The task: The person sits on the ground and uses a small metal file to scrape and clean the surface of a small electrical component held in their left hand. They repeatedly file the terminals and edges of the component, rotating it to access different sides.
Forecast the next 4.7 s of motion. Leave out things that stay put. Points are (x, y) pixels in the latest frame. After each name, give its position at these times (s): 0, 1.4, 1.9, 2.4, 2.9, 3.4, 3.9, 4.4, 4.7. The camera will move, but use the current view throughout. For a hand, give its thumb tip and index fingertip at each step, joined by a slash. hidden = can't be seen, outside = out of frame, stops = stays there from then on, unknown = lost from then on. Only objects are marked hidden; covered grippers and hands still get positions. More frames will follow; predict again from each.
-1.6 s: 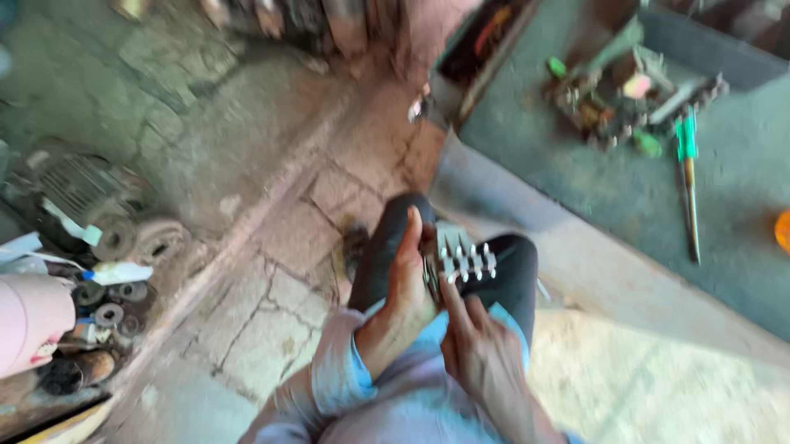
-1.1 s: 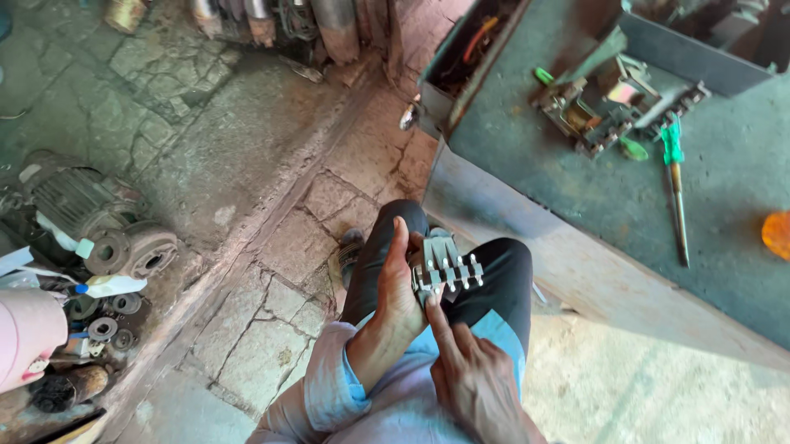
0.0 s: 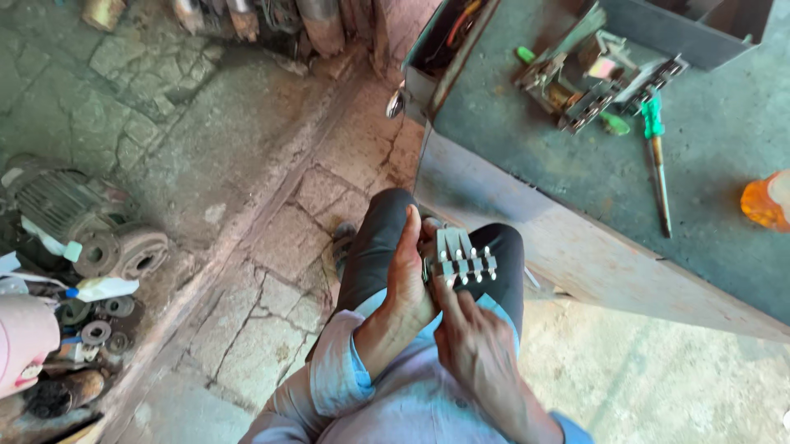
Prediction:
grey electrical contact block: (459, 259) (582, 179) (577, 182) (571, 183) (566, 186) (577, 185) stops
small flat metal file: hidden (564, 225) (562, 221) (554, 232) (565, 232) (568, 233) (587, 267) (567, 227) (569, 220)
left hand: (406, 215)/(431, 236) (558, 121)/(562, 154) (545, 126)/(550, 156) (545, 121)/(555, 156) (538, 128)/(546, 155) (547, 126)/(557, 157) (543, 123)/(551, 148) (545, 120)/(558, 152) (545, 121)/(558, 156)
right hand: (445, 335)/(443, 280) (541, 266)/(557, 199) (533, 269)/(551, 203) (518, 273)/(540, 211) (526, 273)/(551, 205) (534, 272)/(560, 207) (584, 310)/(597, 254) (539, 262)/(558, 200) (540, 258)/(556, 207)

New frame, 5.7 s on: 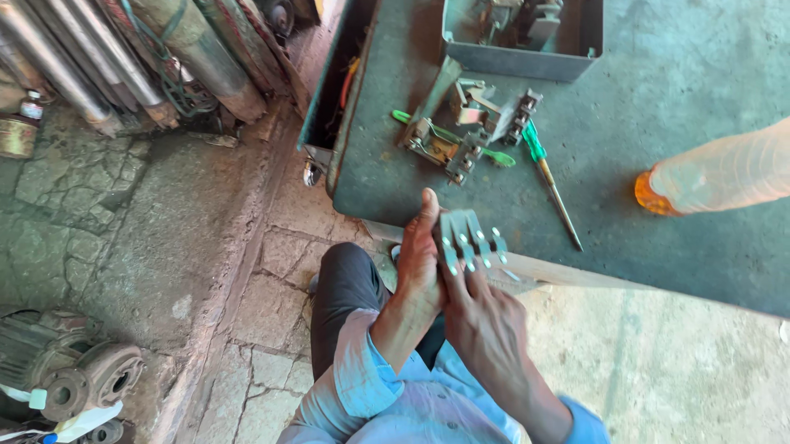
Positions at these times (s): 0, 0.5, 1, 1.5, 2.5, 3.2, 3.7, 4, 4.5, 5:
grey electrical contact block: (468, 241) (468, 243) (465, 244) (465, 244) (466, 244) (464, 247) (461, 248) (462, 262) (457, 274) (454, 280)
small flat metal file: (473, 276) (473, 277) (473, 290) (473, 282) (474, 282) (494, 296) (509, 306) (471, 297) hidden hidden
left hand: (423, 196)/(445, 223) (423, 194)/(445, 219) (421, 191)/(443, 217) (419, 195)/(442, 219) (420, 193)/(444, 218) (421, 200)/(445, 224) (415, 200)/(435, 220) (409, 214)/(438, 236) (403, 232)/(437, 253) (404, 242)/(443, 261)
right hand: (460, 313)/(456, 265) (461, 317)/(456, 263) (464, 331)/(458, 266) (461, 324)/(457, 266) (460, 320)/(459, 266) (458, 313)/(454, 266) (517, 344)/(518, 300) (455, 333)/(447, 295) (453, 356)/(439, 296) (456, 369)/(443, 310)

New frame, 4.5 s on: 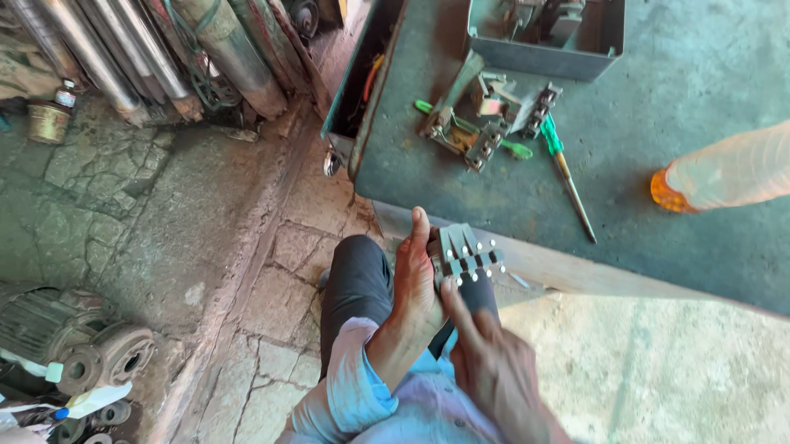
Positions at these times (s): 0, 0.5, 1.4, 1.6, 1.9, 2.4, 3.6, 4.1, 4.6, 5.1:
grey electrical contact block: (463, 254) (460, 260) (454, 263) (458, 261) (449, 255) (432, 258) (431, 255) (447, 259) (444, 270) (432, 265)
small flat metal file: hidden hidden hidden hidden (436, 296) (487, 307) (478, 301) (433, 299) hidden hidden
left hand: (411, 211)/(444, 233) (412, 221)/(449, 241) (404, 225)/(439, 245) (403, 229)/(441, 249) (394, 222)/(430, 239) (381, 216)/(415, 231) (379, 219)/(413, 229) (393, 220)/(424, 239) (393, 225)/(426, 245) (380, 228)/(414, 243)
right hand: (458, 334)/(445, 274) (460, 347)/(449, 287) (459, 348)/(444, 290) (458, 347)/(443, 295) (471, 346)/(448, 299) (502, 316)/(460, 307) (483, 317)/(481, 310) (457, 328)/(446, 295) (441, 344)/(430, 294) (437, 350)/(425, 288)

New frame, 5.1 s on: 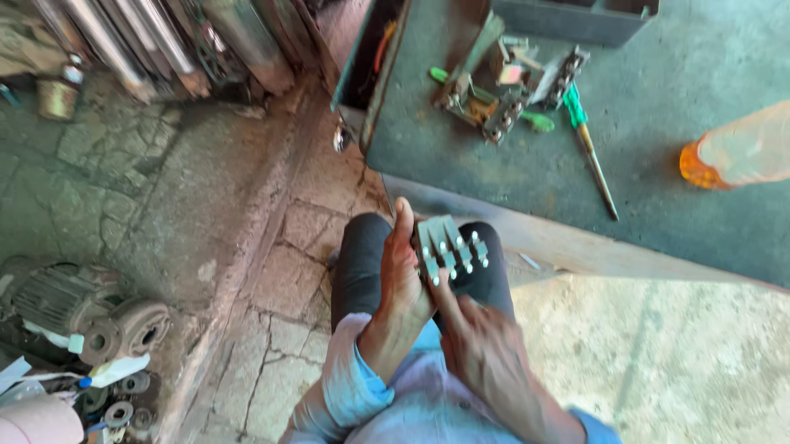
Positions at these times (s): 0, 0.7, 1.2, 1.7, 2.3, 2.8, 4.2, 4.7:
grey electrical contact block: (448, 247) (444, 254) (446, 245) (443, 247) (444, 252) (450, 255) (465, 259) (477, 280)
small flat metal file: hidden hidden hidden hidden hidden (501, 297) (526, 287) (549, 238)
left hand: (397, 208)/(429, 224) (395, 205)/(431, 229) (392, 207)/(421, 225) (390, 208)/(418, 227) (392, 206)/(417, 226) (393, 207)/(421, 225) (414, 207)/(442, 232) (425, 231)/(458, 251)
right hand: (449, 333)/(441, 270) (453, 335)/(441, 276) (444, 333)/(440, 276) (447, 336)/(436, 277) (449, 337)/(442, 274) (530, 369)/(516, 304) (545, 328)/(523, 287) (552, 295)/(560, 240)

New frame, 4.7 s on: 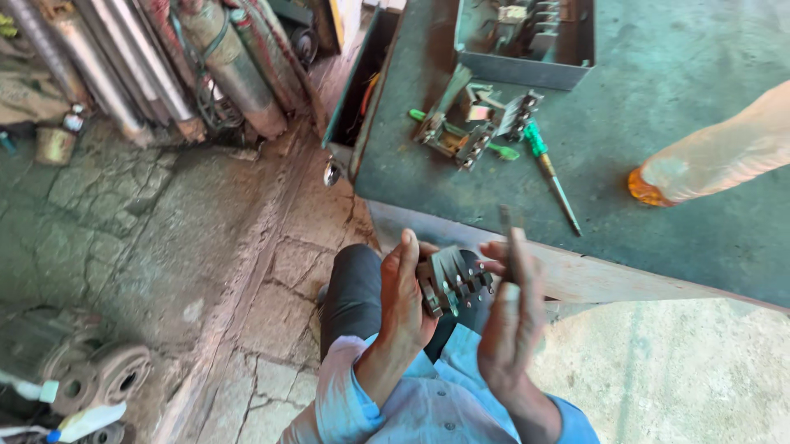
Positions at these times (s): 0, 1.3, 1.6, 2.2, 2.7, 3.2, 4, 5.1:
grey electrical contact block: (452, 280) (493, 285) (488, 293) (475, 319) (455, 316) (445, 279) (449, 265) (453, 267)
small flat metal file: (509, 234) (553, 208) (544, 206) (510, 236) (522, 196) (497, 340) (497, 263) (481, 294)
left hand: (404, 236)/(434, 254) (469, 305)/(467, 260) (431, 285)/(452, 284) (421, 293)/(473, 301) (436, 302)/(464, 281) (416, 274)/(430, 262) (417, 278)/(427, 260) (420, 286)/(414, 256)
right hand: (513, 284)/(518, 236) (564, 234)/(548, 194) (558, 233)/(538, 195) (536, 251)/(503, 212) (535, 222)/(519, 186) (516, 350)/(502, 314) (517, 293)/(499, 261) (475, 324)/(474, 287)

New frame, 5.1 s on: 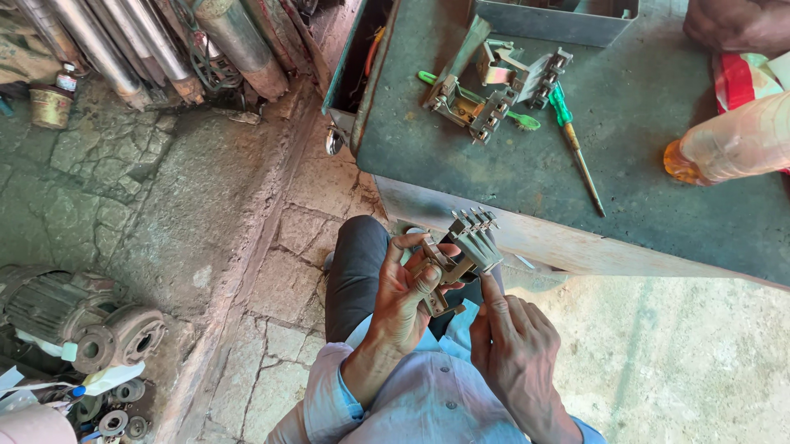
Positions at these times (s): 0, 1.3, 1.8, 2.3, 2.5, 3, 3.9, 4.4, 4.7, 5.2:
grey electrical contact block: (467, 250) (451, 256) (451, 255) (451, 250) (447, 248) (449, 252) (451, 256) (455, 263) (458, 264) (457, 254)
small flat metal file: (496, 279) hidden hidden (451, 303) (452, 302) hidden hidden hidden hidden hidden
left hand: (432, 270)/(425, 238) (412, 276)/(414, 235) (415, 276)/(414, 237) (419, 277)/(415, 242) (416, 278)/(411, 241) (413, 273)/(411, 236) (417, 276)/(416, 237) (419, 274)/(418, 237) (424, 277)/(420, 241) (416, 278)/(413, 243)
right hand: (489, 309)/(489, 272) (440, 317)/(431, 281) (438, 310)/(430, 258) (430, 297)/(430, 265) (431, 298)/(438, 271) (443, 309)/(434, 263) (444, 317)/(434, 267) (451, 319)/(443, 270) (450, 317)/(441, 267) (444, 318)/(435, 268)

